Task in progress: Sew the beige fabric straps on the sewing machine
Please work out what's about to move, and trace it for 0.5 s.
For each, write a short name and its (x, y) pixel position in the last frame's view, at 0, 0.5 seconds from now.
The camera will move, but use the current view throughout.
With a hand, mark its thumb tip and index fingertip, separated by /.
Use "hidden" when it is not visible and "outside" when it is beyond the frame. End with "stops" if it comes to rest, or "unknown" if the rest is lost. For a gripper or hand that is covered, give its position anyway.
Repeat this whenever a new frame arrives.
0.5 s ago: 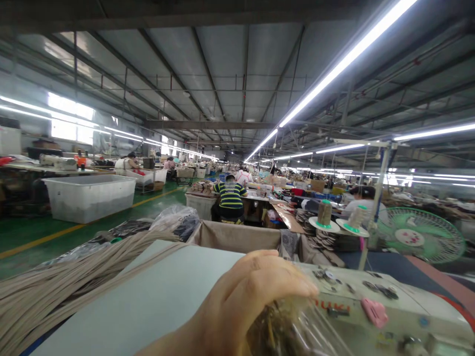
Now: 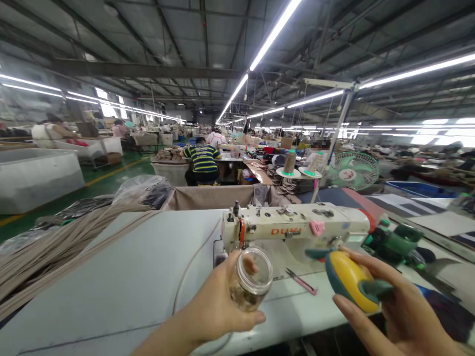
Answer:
clear glass tea jar: (249, 281) (261, 314)
left hand: (266, 327)/(259, 268) outside/(269, 293)

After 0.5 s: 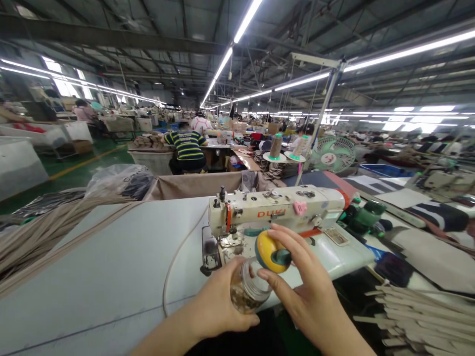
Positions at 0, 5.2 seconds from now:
clear glass tea jar: (249, 287) (390, 235)
yellow and teal jar lid: (272, 251) (395, 223)
right hand: (269, 267)/(273, 233) (385, 226)/(396, 232)

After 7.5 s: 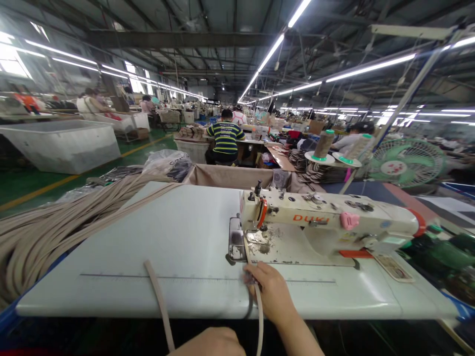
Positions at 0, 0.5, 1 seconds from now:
beige fabric strap: (260, 321) (260, 309) (261, 306)
left hand: (244, 352)/outside (239, 279)/(251, 259) (239, 266)/(252, 254)
right hand: (256, 285)/(244, 269) (249, 276)/(244, 272) (251, 276)/(244, 270)

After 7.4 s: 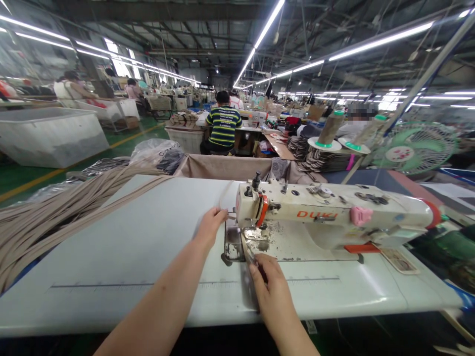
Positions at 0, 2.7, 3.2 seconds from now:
pink thread snips: (256, 264) hidden (246, 279)
left hand: (228, 209)/(227, 214) outside (186, 256)/(193, 249)

